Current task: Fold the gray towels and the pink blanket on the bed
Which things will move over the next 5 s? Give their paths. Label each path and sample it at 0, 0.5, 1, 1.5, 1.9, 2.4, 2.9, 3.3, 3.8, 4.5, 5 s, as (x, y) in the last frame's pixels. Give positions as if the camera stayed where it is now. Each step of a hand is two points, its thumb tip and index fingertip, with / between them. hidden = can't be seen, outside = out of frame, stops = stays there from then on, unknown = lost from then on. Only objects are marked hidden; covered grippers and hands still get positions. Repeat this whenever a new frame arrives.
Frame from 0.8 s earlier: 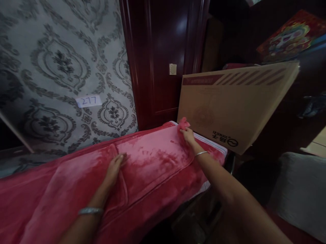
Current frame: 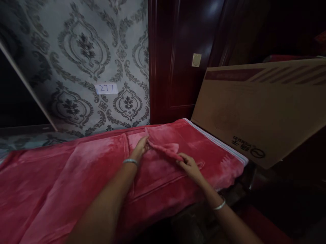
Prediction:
left hand: (150, 135)/(150, 135) (150, 137)/(148, 130) (146, 137)/(145, 131) unknown
right hand: (176, 162)/(174, 161) (174, 173)/(165, 166) (170, 178)/(159, 168) (166, 184)/(156, 173) (180, 169)/(177, 158) (183, 169)/(178, 164) (183, 168)/(178, 165) (182, 168)/(177, 164) (191, 164)/(185, 158) (195, 158)/(192, 156) (197, 161)/(193, 158)

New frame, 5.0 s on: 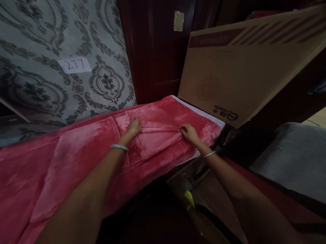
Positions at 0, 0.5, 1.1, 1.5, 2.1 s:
pink fleece blanket: (157, 130) (156, 134) (156, 134) (156, 135) (155, 137)
left hand: (139, 126)/(141, 121) (143, 155)/(145, 154) (138, 142)/(139, 141) (142, 149)/(143, 145) (138, 149)/(142, 149)
right hand: (182, 131)/(178, 130) (177, 140)/(172, 137) (176, 134)/(173, 134) (163, 140)/(161, 139) (165, 141)/(162, 142)

